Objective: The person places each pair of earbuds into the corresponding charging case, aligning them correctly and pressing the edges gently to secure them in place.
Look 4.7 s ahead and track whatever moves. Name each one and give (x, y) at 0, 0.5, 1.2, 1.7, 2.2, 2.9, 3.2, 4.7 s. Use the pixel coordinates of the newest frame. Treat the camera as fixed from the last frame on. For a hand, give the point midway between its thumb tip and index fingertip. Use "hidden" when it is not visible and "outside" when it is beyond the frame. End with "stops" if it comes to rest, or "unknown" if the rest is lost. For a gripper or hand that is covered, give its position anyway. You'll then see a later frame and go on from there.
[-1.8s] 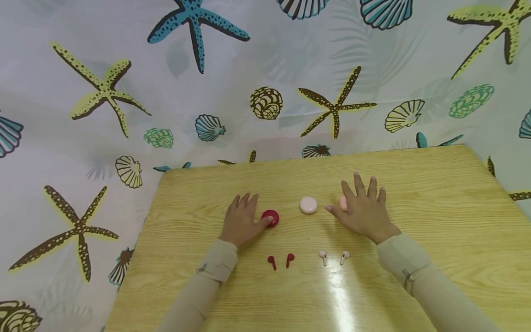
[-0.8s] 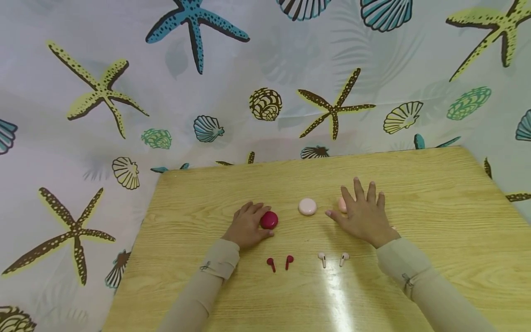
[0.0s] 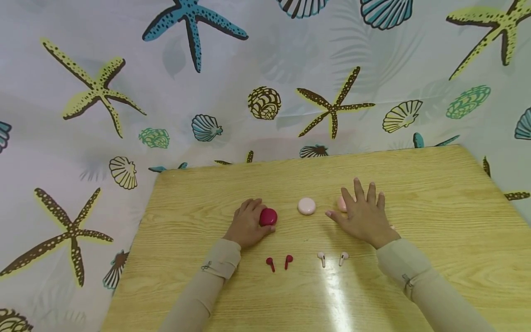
red round charging case: (268, 217) (275, 209) (289, 207) (297, 209) (298, 214) (297, 214) (296, 215) (291, 217)
left hand: (272, 215) (279, 208) (291, 206) (297, 206) (298, 209) (284, 209) (294, 216) (293, 219)

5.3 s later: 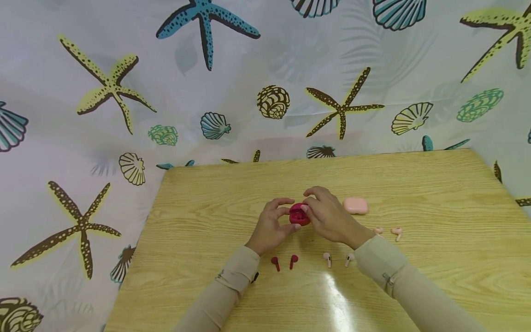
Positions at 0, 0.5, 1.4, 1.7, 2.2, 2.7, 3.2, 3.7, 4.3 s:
right hand: (303, 205) (308, 194) (304, 228) (297, 241) (294, 251) (293, 254) (293, 255) (292, 254) (296, 251)

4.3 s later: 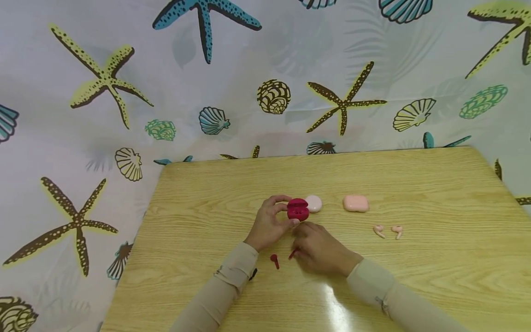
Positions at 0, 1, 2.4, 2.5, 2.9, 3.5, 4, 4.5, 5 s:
red earbud: (293, 254) (321, 204) (305, 211) (305, 211) (302, 212) hidden hidden hidden hidden
right hand: (296, 248) (320, 204) (308, 207) (307, 207) (303, 210) (305, 212) (304, 213) (308, 200) (307, 229)

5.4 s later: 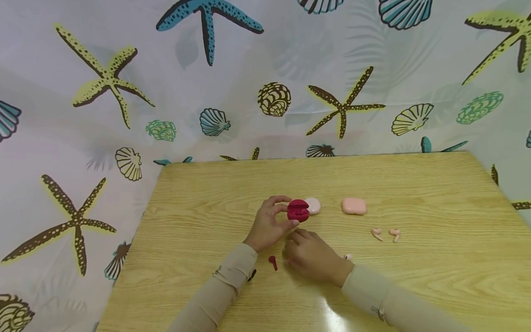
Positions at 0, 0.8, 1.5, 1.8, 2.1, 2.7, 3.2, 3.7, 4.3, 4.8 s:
red earbud: (273, 261) (273, 261) (271, 260) (270, 260) (271, 259) (284, 256) (300, 240) (317, 213) (308, 198) (296, 205)
right hand: (287, 252) (277, 258) (274, 256) (274, 253) (276, 254) (287, 251) (299, 237) (316, 213) (308, 198) (297, 206)

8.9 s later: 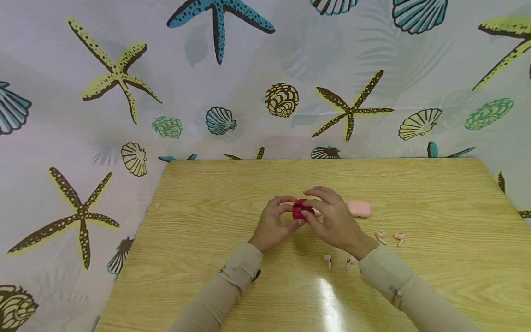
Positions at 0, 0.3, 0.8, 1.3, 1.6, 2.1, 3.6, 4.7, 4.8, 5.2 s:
red round charging case: (303, 209) (303, 210) (303, 210) (304, 211) (303, 212) (302, 212) (305, 213) (287, 209) (283, 207) (273, 206)
left hand: (302, 215) (302, 216) (302, 216) (302, 216) (302, 216) (301, 215) (303, 212) (288, 208) (284, 207) (274, 204)
right hand: (302, 207) (305, 206) (302, 209) (302, 209) (302, 211) (301, 212) (306, 213) (317, 212) (319, 213) (329, 217)

